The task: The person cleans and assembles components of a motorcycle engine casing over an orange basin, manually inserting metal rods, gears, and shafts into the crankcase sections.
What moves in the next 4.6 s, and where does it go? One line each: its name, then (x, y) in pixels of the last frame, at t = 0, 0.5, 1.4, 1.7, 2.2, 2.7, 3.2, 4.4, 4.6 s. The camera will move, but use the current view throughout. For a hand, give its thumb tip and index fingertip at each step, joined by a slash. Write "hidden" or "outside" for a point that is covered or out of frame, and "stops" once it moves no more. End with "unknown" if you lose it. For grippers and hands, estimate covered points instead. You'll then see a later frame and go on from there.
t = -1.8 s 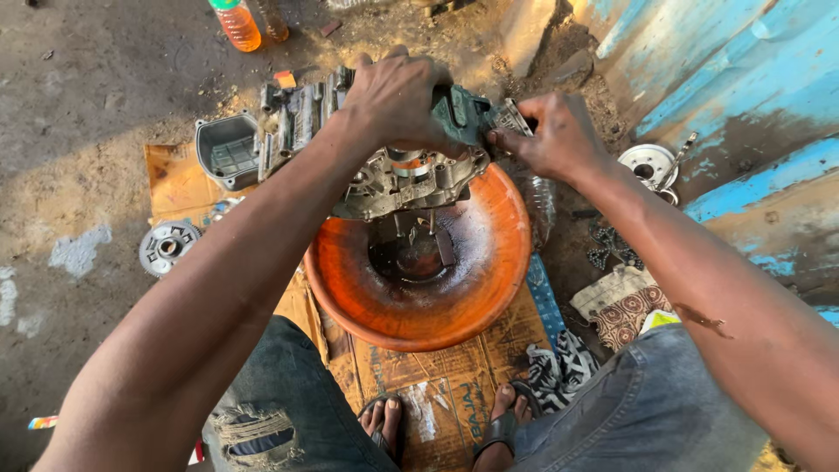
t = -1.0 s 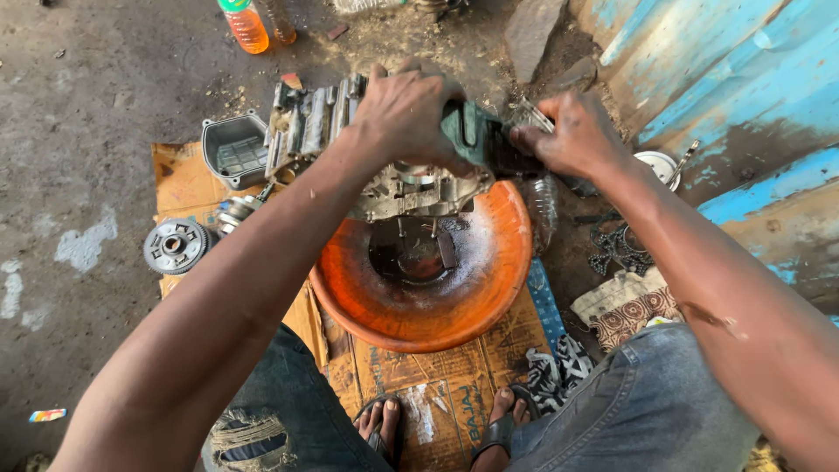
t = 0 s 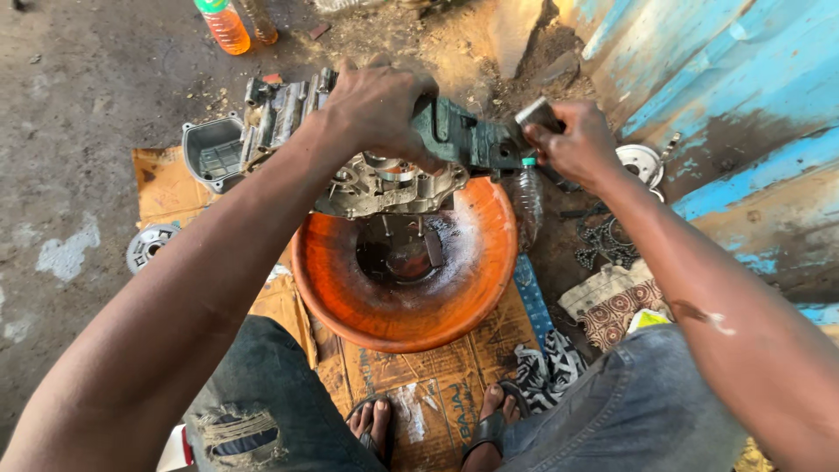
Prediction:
metal engine crankcase with long studs: (380, 155) (379, 156) (368, 159) (366, 152) (385, 177) (394, 172) (434, 210) (403, 206) (408, 215)
small scrubbing brush: (539, 118) (538, 139) hidden hidden hidden hidden hidden hidden hidden
left hand: (433, 177)/(427, 109) (430, 175)/(423, 105) (378, 163)/(406, 96) (346, 154)/(355, 83) (350, 177)/(360, 119) (357, 176)/(356, 110) (418, 211)/(409, 143) (384, 147)/(378, 105) (389, 149)/(378, 102)
right hand: (525, 134)/(529, 131) (535, 149)/(522, 140) (499, 116)/(488, 140) (466, 76)/(455, 98) (480, 138)/(474, 143) (478, 117)/(478, 122) (503, 154)/(501, 159) (404, 293)/(391, 277) (389, 292)/(365, 279)

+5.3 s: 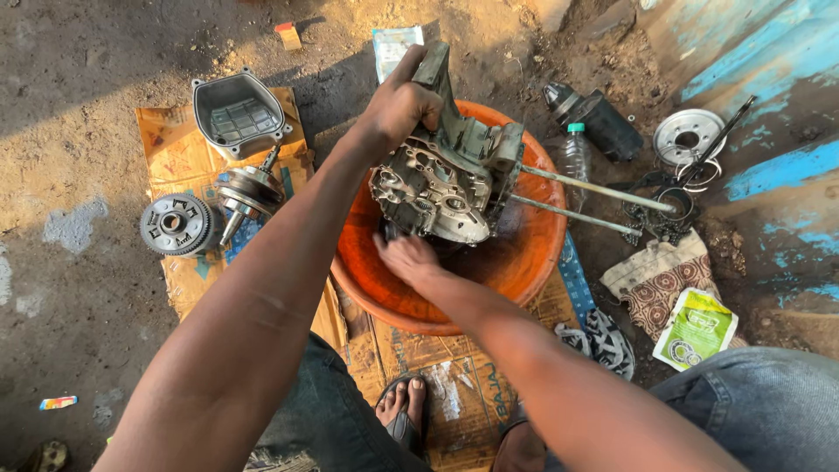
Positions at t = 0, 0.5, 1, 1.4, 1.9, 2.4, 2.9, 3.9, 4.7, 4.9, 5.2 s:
small scrubbing brush: hidden hidden (465, 76) (454, 88) (450, 111) (474, 93) (485, 89) (449, 148) (483, 129) (480, 127) (470, 137)
left hand: (432, 117)/(443, 91) (427, 113)/(445, 44) (429, 116)/(446, 71) (439, 61)/(466, 71) (443, 72)/(460, 88) (429, 33)/(469, 89) (444, 22)/(477, 77) (446, 24)/(471, 83) (465, 79)/(452, 63) (470, 78)/(452, 63) (482, 76)/(449, 61)
right hand: (404, 249)/(380, 229) (477, 271)/(451, 256) (473, 79)/(455, 68) (460, 100)/(453, 79) (457, 123)/(451, 103) (475, 102)/(478, 86) (475, 91)/(480, 78) (446, 146)/(449, 140) (478, 150)/(476, 135) (461, 149)/(477, 142) (437, 156)/(447, 147)

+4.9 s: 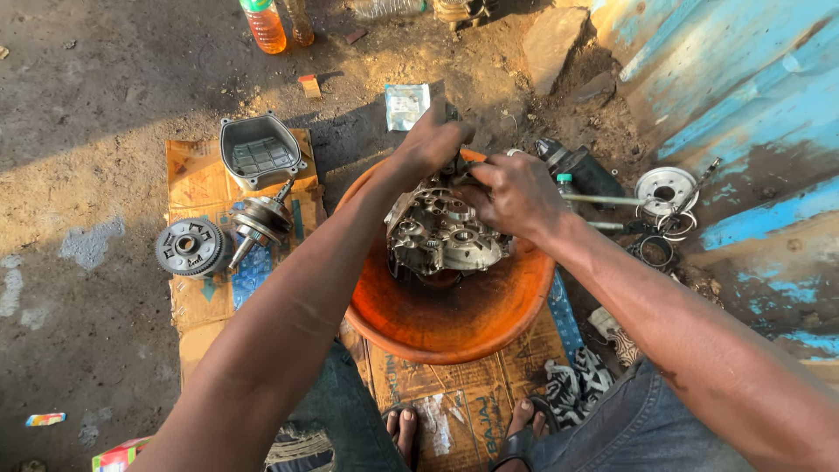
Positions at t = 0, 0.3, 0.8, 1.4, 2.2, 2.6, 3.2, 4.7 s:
small scrubbing brush: (477, 174) (469, 182) (487, 180) (503, 178) (479, 176) (479, 178) (471, 171) (483, 181)
left hand: (470, 133)/(455, 120) (481, 132)/(452, 117) (486, 129)/(466, 121) (474, 129)/(464, 119) (465, 133)/(465, 129) (477, 134)/(486, 115) (471, 117)/(477, 114) (490, 115)/(485, 123)
right hand: (461, 192)/(474, 186) (440, 196)/(449, 190) (470, 188)/(478, 183) (483, 188)/(494, 186) (480, 189)/(466, 192) (478, 183)/(463, 183) (464, 179)/(462, 181) (477, 195)/(466, 193)

